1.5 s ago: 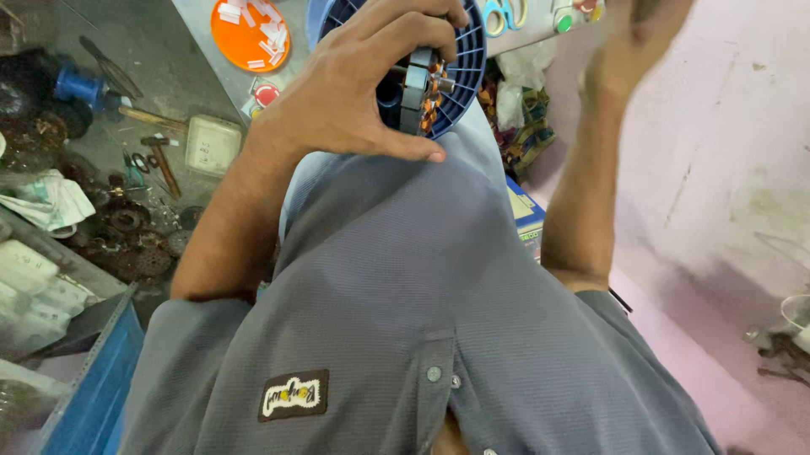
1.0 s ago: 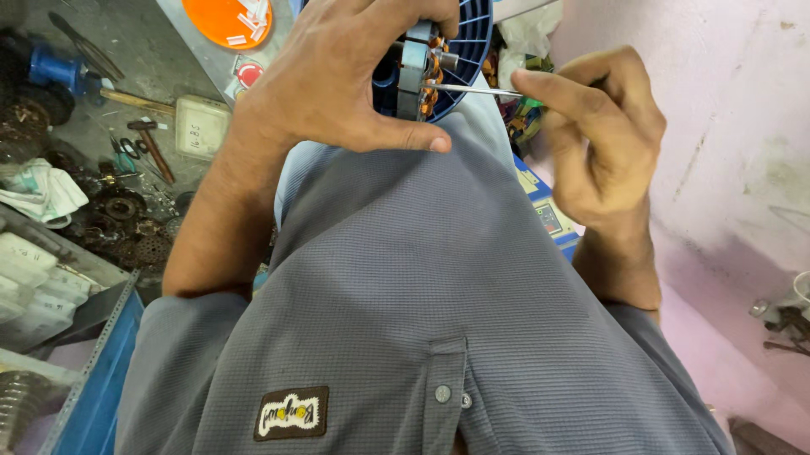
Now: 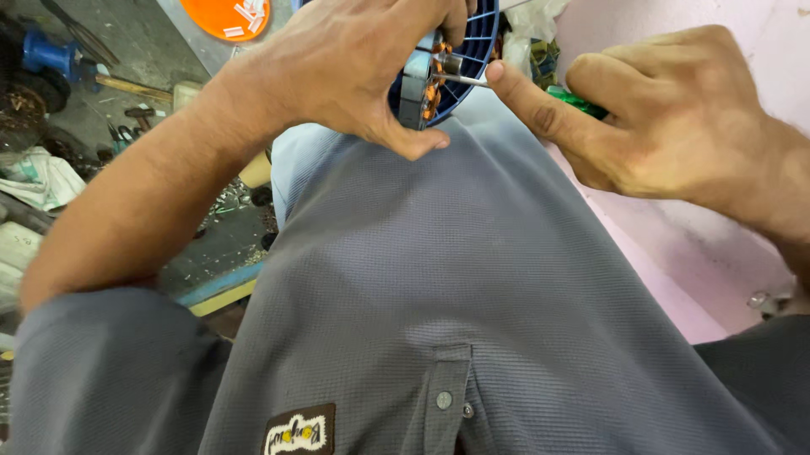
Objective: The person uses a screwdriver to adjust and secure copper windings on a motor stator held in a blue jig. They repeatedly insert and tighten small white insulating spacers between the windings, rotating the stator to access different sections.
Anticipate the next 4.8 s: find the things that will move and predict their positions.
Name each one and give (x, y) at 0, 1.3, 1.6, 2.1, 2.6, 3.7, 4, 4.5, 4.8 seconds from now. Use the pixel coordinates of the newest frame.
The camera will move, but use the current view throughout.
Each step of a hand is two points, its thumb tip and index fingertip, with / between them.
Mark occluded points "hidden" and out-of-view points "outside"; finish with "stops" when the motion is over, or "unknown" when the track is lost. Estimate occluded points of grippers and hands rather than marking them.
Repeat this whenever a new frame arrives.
motor stator with copper windings: (421, 78) (422, 97) (424, 97) (430, 98) (430, 95) (441, 102) (438, 98) (435, 81) (433, 79)
green-handled screwdriver: (538, 94) (529, 135) (526, 141) (528, 140) (532, 139) (538, 156) (531, 147) (530, 131) (529, 128)
left hand: (438, 138)/(443, 41) (432, 167)/(444, 79) (433, 170)/(436, 84) (440, 170)/(443, 82) (442, 162)/(442, 82) (438, 173)/(455, 86) (440, 172)/(454, 83) (437, 181)/(449, 88) (429, 175)/(441, 98)
right hand: (569, 103)/(492, 75) (531, 129)/(489, 122) (543, 128)/(489, 122) (550, 153)/(492, 120) (547, 139)/(492, 122) (566, 179)/(502, 134) (558, 152)/(493, 126) (542, 139)/(493, 108) (538, 145)/(488, 110)

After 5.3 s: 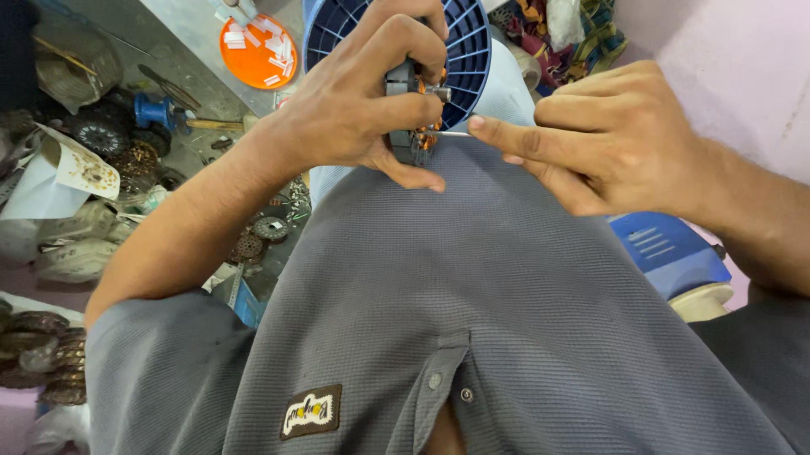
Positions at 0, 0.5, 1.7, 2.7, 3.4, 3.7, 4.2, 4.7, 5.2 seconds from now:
motor stator with copper windings: (411, 104) (412, 104) (411, 106) (411, 108) (412, 104) (410, 107) (408, 115) stops
green-handled screwdriver: (506, 139) (505, 137) (502, 144) (496, 109) (498, 131) (490, 134) (495, 146) (503, 155) (494, 148)
left hand: (429, 188)/(420, 118) (429, 190)/(421, 119) (432, 190)/(413, 111) (426, 188)/(416, 121) (439, 172)/(401, 105) (440, 176)/(401, 107) (438, 191)/(412, 116) (437, 201)/(415, 128) (431, 194)/(411, 125)
right hand: (515, 149)/(479, 129) (515, 147)/(478, 135) (501, 157)/(473, 135) (491, 126)/(476, 121) (510, 147)/(474, 121) (510, 139)/(459, 131) (496, 145)/(454, 140) (504, 162)/(459, 152) (498, 150)/(460, 139)

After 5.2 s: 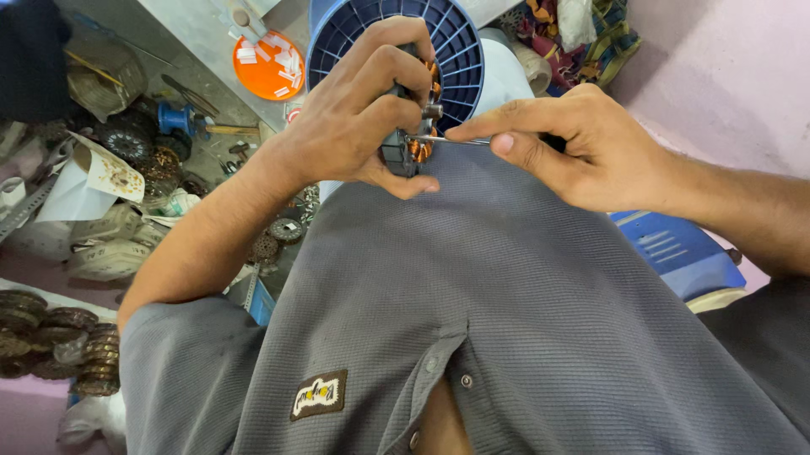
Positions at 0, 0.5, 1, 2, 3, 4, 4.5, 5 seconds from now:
motor stator with copper windings: (410, 118) (409, 120) (410, 122) (414, 119) (430, 110) (443, 112) (434, 109) (428, 105)
green-handled screwdriver: (494, 143) (495, 143) (494, 145) (501, 157) (492, 149) (508, 151) (481, 112) (494, 119)
left hand: (433, 190)/(411, 122) (431, 193)/(410, 125) (441, 195)/(414, 118) (443, 190)/(421, 117) (426, 167)/(410, 107) (426, 117)/(439, 72) (420, 113)/(419, 93) (408, 107)/(393, 70)
right hand: (497, 145)/(460, 135) (498, 146)/(461, 138) (522, 158)/(457, 146) (508, 168)/(463, 151) (509, 171)/(450, 135) (505, 163)/(472, 138) (476, 129)/(472, 118) (487, 135)/(485, 121)

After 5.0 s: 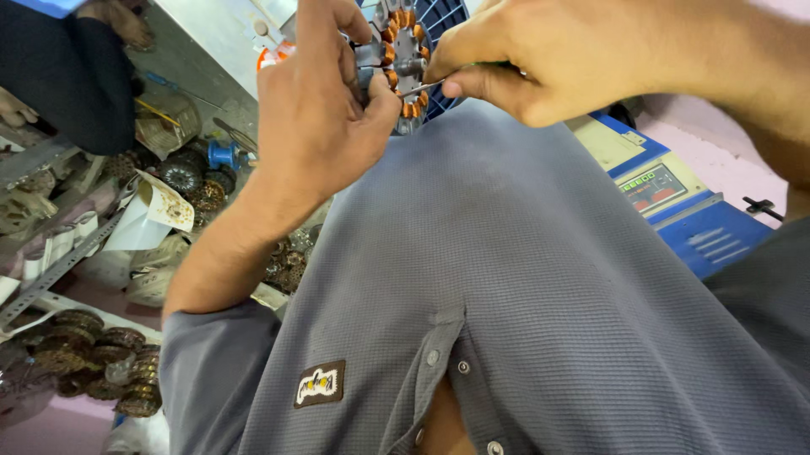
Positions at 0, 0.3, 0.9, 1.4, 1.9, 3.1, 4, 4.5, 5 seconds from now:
motor stator with copper windings: (395, 68) (393, 52) (384, 28) (386, 41) (380, 57) (392, 74) (387, 79) stops
green-handled screwdriver: (462, 76) (465, 72) (456, 50) (457, 62) (455, 75) (471, 81) (467, 97) stops
left hand: (380, 76)/(354, 35) (380, 60)/(343, 51) (379, 73)/(336, 83) (376, 82)/(336, 81) (366, 92)/(352, 73) (385, 134)/(392, 94) (382, 127)/(378, 97) stops
right hand: (456, 91)/(456, 81) (458, 92)/(450, 73) (462, 72)/(443, 38) (466, 77)/(439, 49) (452, 85)/(447, 65) (475, 91)/(472, 77) (477, 99)/(440, 91) (475, 105)/(440, 95) (474, 107)/(441, 97)

